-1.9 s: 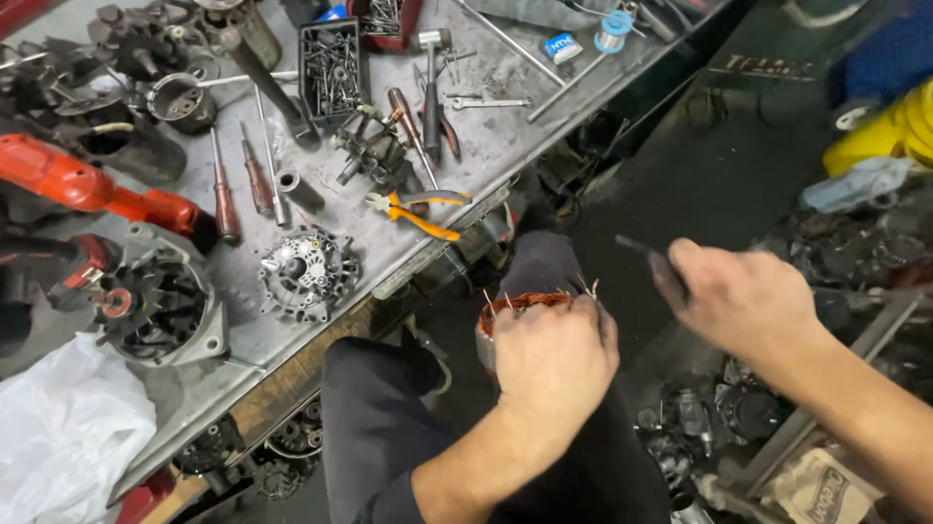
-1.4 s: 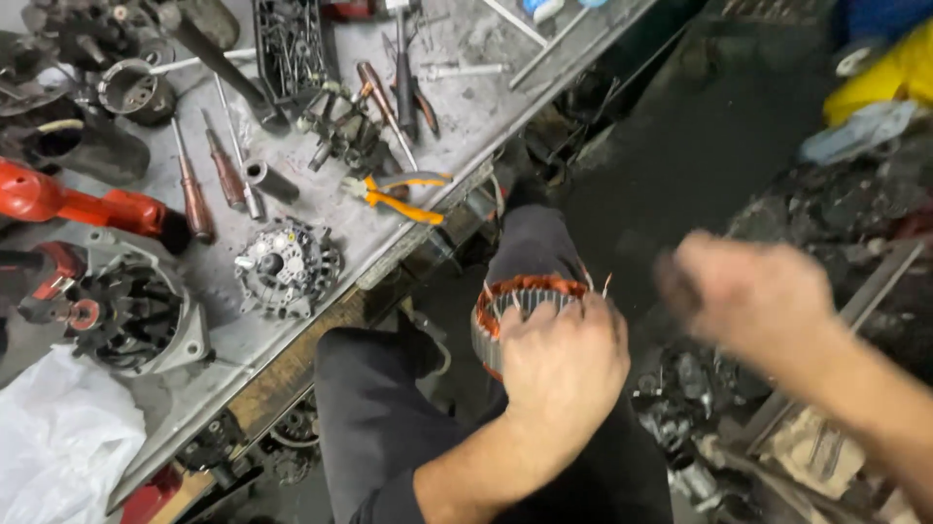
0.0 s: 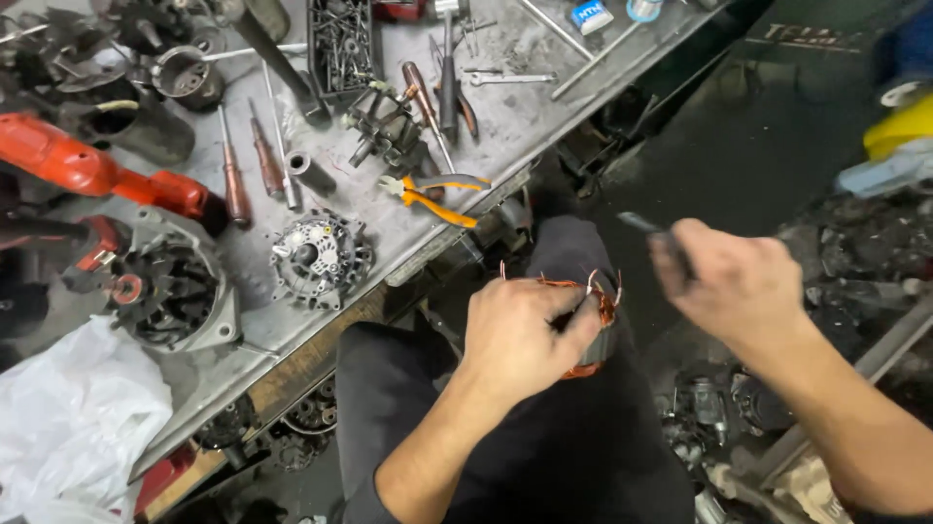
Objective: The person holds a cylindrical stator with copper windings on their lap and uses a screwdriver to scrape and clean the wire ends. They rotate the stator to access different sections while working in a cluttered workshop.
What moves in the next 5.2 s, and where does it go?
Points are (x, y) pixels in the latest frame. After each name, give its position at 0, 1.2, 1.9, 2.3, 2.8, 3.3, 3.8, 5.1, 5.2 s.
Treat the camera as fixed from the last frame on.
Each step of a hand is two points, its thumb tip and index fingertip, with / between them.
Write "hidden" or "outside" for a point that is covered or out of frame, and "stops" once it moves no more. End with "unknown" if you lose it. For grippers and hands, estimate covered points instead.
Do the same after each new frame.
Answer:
stator ring with copper windings: (564, 329) (567, 340) (576, 337) (565, 306) (551, 306) stops
thin gray metal scraping tool: (659, 237) (683, 336) (694, 343) (717, 254) (680, 263) (662, 281) (688, 250) (681, 273) (675, 285)
left hand: (600, 311)/(586, 309) (657, 346)/(635, 324) (648, 357)/(639, 325) (641, 314)/(611, 324) (618, 322)/(591, 330) (615, 322)/(587, 334) (610, 327)/(584, 337) (613, 319)/(599, 300) (610, 316)/(598, 302)
right hand: (634, 260)/(673, 276) (679, 333)/(715, 337) (685, 340)/(718, 348) (710, 258)/(735, 280) (672, 258)/(694, 284) (655, 279)/(678, 301) (680, 248)/(697, 268) (676, 281)/(661, 284) (671, 295)/(669, 301)

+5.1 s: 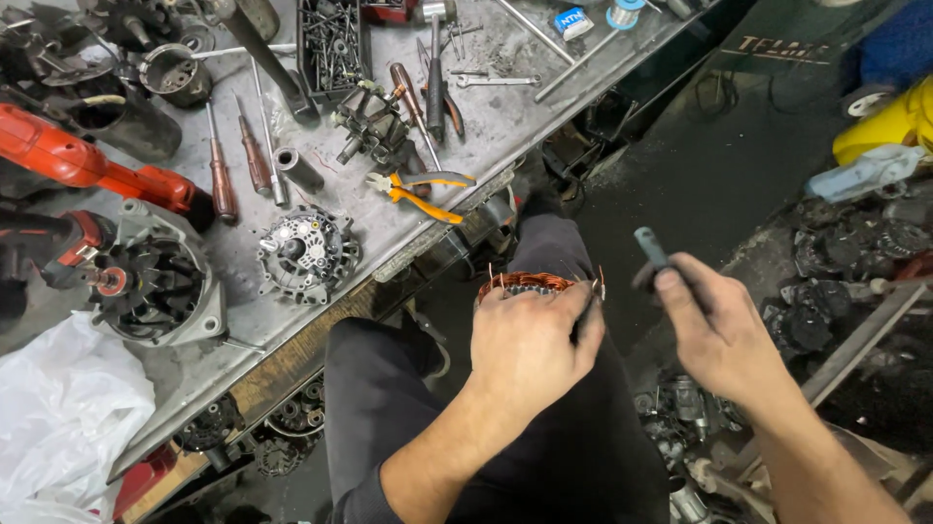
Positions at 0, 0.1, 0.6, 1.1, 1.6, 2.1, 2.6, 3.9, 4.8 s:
stator ring with copper windings: (531, 306) (531, 304) (535, 303) (546, 324) (553, 330) (558, 324) (554, 309) (538, 319) (535, 351)
thin gray metal scraping tool: (665, 268) (659, 280) (631, 288) (705, 286) (711, 317) (691, 314) (671, 279) (648, 229) (609, 368)
left hand: (599, 314)/(585, 295) (596, 311)/(584, 297) (599, 304)/(576, 316) (622, 332)/(600, 341) (626, 357)/(616, 329) (636, 344)/(616, 323) (620, 317)/(589, 330) (548, 293)/(542, 282) (530, 302)/(532, 284)
right hand: (660, 276)/(645, 280) (655, 290)/(654, 296) (628, 291)/(655, 299) (704, 294)/(741, 329) (703, 316)/(736, 344) (681, 316)/(711, 342) (663, 283)/(690, 308) (641, 230)/(663, 250) (578, 390)/(574, 362)

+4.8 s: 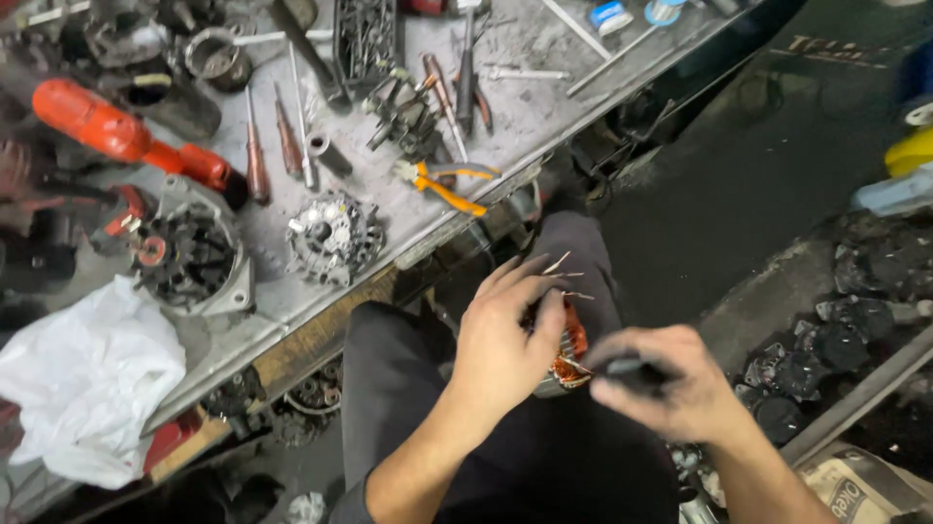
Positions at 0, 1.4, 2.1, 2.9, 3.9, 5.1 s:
stator ring with copper windings: (557, 346) (554, 349) (549, 328) (564, 363) (571, 360) (596, 378)
thin gray metal scraping tool: (630, 370) (621, 270) (657, 261) (700, 302) (649, 342) (644, 327)
left hand: (555, 298)/(558, 280) (560, 295)/(553, 278) (590, 318)/(574, 294) (584, 336)/(568, 320) (623, 359)/(613, 334) (606, 329)/(603, 306)
right hand: (596, 389)/(594, 361) (619, 272)/(662, 290) (658, 271)/(703, 298) (689, 313)/(691, 285) (648, 355)/(679, 355) (629, 322)/(675, 338)

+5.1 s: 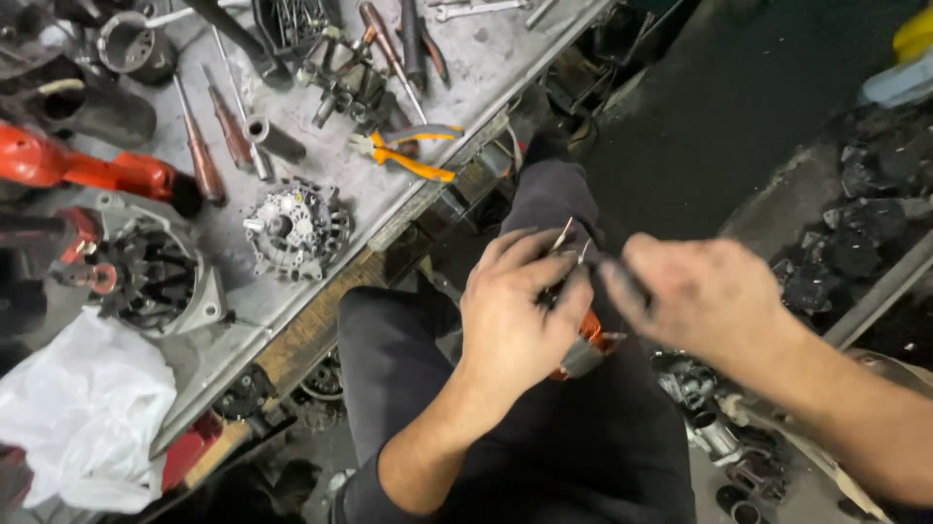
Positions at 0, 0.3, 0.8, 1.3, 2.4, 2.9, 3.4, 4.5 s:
stator ring with copper windings: (571, 335) (579, 342) (552, 294) (555, 303) (548, 324) (571, 316) (623, 285) (613, 283)
thin gray metal scraping tool: (620, 274) (619, 282) (638, 293) (640, 298) (612, 247) (650, 271) (686, 366) (684, 372)
left hand: (577, 283)/(573, 258) (582, 288)/(577, 265) (618, 297)/(595, 287) (606, 290)/(590, 277) (543, 287)/(543, 268) (527, 269)/(540, 252) (576, 225)/(583, 208) (570, 225)/(585, 244)
right hand: (603, 271)/(652, 281) (609, 280)/(658, 283) (662, 308)/(688, 304) (627, 298)/(670, 293) (597, 237)/(627, 242) (668, 285)/(661, 271) (703, 265)/(672, 291) (678, 256)/(645, 260)

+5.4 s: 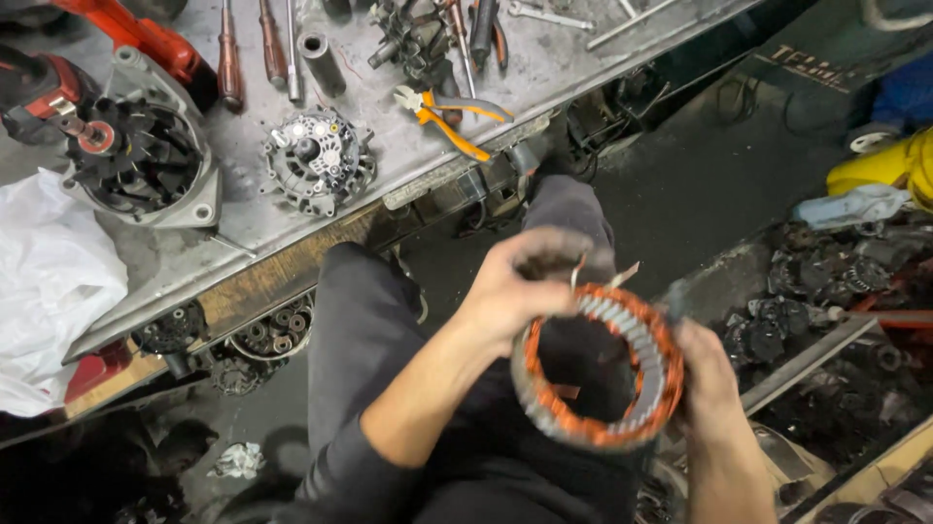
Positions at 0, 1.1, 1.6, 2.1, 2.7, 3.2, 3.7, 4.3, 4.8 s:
stator ring with copper windings: (595, 367) (578, 313) (576, 338) (591, 338) (588, 340) (588, 344) (588, 335) (573, 337) (573, 334)
thin gray metal scraping tool: (674, 313) (694, 301) (667, 337) (686, 291) (695, 255) (655, 286) (679, 296) (672, 348) (664, 334)
left hand: (573, 305)/(591, 249) (561, 242)/(580, 243) (593, 280)/(605, 277) (607, 276)/(616, 277) (606, 282)/(618, 270) (607, 280)/(615, 273) (575, 259)/(582, 212) (537, 345)/(531, 269) (538, 362)/(540, 272)
right hand: (685, 327)/(643, 322) (641, 306)/(643, 262) (640, 340)/(642, 289) (628, 298)/(630, 264) (685, 263)/(681, 252) (652, 284)/(691, 296) (656, 328)/(660, 318) (637, 408)/(650, 335) (615, 396)/(640, 334)

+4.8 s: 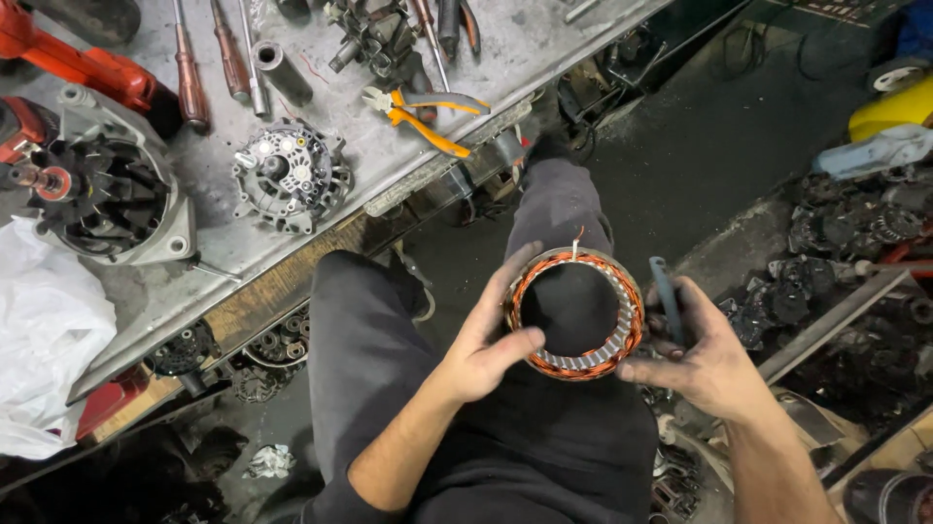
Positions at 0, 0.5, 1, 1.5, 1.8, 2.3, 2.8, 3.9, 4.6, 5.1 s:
stator ring with copper windings: (574, 313) (584, 316) (584, 319) (589, 323) (583, 324) (582, 329) (582, 330) (610, 319) (609, 331) (554, 326)
thin gray metal scraping tool: (669, 303) (685, 285) (700, 346) (661, 245) (637, 240) (673, 229) (667, 229) (661, 222) (670, 209) (662, 253)
left hand: (541, 346)/(534, 253) (520, 302)/(513, 236) (562, 254)/(579, 237) (601, 262)/(612, 246) (594, 261)/(604, 246) (592, 264)/(600, 251) (590, 267)/(596, 257) (611, 258)/(610, 248) (605, 269)/(604, 259) (514, 283)/(528, 278)
right hand: (624, 371)/(645, 305) (637, 353)/(655, 286) (635, 359)/(644, 293) (658, 262)/(658, 229) (637, 244)/(663, 247) (653, 227)/(705, 236) (650, 223)/(698, 233) (662, 222)/(712, 235) (667, 215)/(722, 226) (649, 277)/(679, 248)

